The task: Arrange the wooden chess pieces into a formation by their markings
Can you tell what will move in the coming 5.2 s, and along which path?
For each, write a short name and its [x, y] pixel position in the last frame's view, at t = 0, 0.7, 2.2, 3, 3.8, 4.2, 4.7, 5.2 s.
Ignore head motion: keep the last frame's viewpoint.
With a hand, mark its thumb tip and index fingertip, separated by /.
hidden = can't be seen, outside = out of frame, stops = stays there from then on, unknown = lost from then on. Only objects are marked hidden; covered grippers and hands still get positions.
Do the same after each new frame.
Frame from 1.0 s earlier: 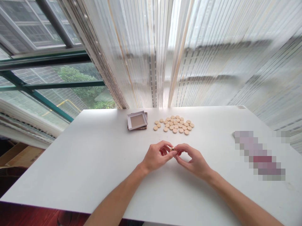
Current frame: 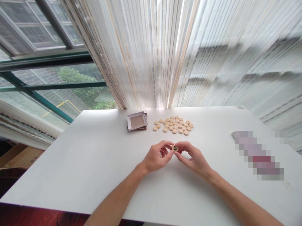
left hand: [174, 153]/[175, 145] [175, 155]/[176, 150] [175, 152]/[172, 149] [173, 151]/[174, 147] [175, 156]/[175, 148] [175, 158]/[176, 150] stops
right hand: [177, 154]/[176, 147] [177, 152]/[177, 150] [176, 157]/[174, 152] [177, 155]/[175, 149] [179, 153]/[178, 149] [177, 154]/[179, 152] stops

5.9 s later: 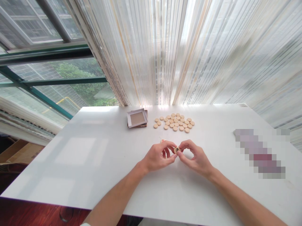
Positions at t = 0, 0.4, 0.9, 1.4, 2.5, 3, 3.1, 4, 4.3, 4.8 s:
left hand: [176, 157]/[177, 149] [176, 157]/[177, 150] [176, 157]/[178, 150] [167, 144]/[168, 140] [155, 134]/[157, 133] [156, 134]/[157, 134] [156, 134]/[157, 133] [158, 135]/[158, 137] stops
right hand: [179, 152]/[180, 149] [178, 152]/[181, 151] [179, 150]/[180, 151] [183, 145]/[178, 143] [177, 149]/[175, 145] [173, 152]/[169, 149] [173, 152]/[169, 151] [173, 152]/[170, 151] [174, 151]/[171, 150] [188, 136]/[186, 126]

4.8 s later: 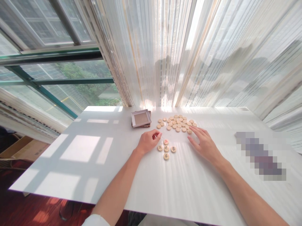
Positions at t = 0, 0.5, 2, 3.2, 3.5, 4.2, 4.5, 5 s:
round wooden chess piece with red character: [189, 131] [190, 133] [178, 146] stops
left hand: [160, 135]/[160, 137] [160, 134]/[160, 137] [176, 149]/[178, 145] stops
right hand: [190, 137]/[188, 127] [190, 137]/[188, 134] [182, 149]/[178, 146] [182, 149]/[181, 145] [182, 150]/[179, 143] [182, 147]/[181, 146] [182, 146]/[180, 145] [183, 147]/[181, 143]

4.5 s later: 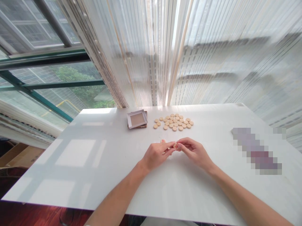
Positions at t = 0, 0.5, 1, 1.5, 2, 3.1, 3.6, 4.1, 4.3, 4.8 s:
right hand: [178, 146]/[176, 145] [178, 146]/[177, 142] [178, 147]/[174, 144] [179, 147]/[177, 143] [178, 147]/[175, 144] [178, 148]/[177, 146] [178, 148]/[176, 144] [176, 151]/[173, 146] [176, 152]/[172, 147] [177, 149]/[174, 144]

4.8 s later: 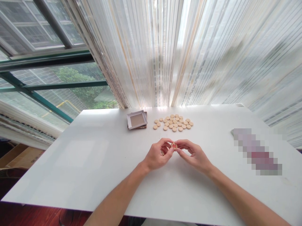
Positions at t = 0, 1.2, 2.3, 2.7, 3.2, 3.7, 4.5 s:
left hand: [174, 150]/[174, 144] [175, 155]/[176, 149] [175, 150]/[174, 146] [174, 149]/[172, 148] [175, 152]/[175, 145] [175, 153]/[175, 145] [174, 155]/[176, 150]

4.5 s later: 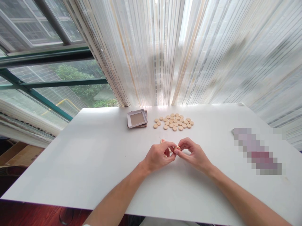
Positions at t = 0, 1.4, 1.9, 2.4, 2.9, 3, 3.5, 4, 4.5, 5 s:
round wooden chess piece with red character: [177, 149] [177, 148] [179, 141] [177, 143] [170, 140] stops
left hand: [174, 153]/[177, 148] [174, 153]/[175, 147] [158, 135]/[159, 132] [157, 133]/[158, 130] [158, 133]/[159, 131] stops
right hand: [176, 151]/[179, 148] [177, 150]/[177, 146] [181, 143]/[180, 140] [178, 142]/[176, 142] [169, 137]/[172, 140] [169, 137]/[171, 140] [170, 137]/[171, 140] [173, 135]/[172, 137] [185, 131]/[179, 127] [177, 142]/[167, 142]

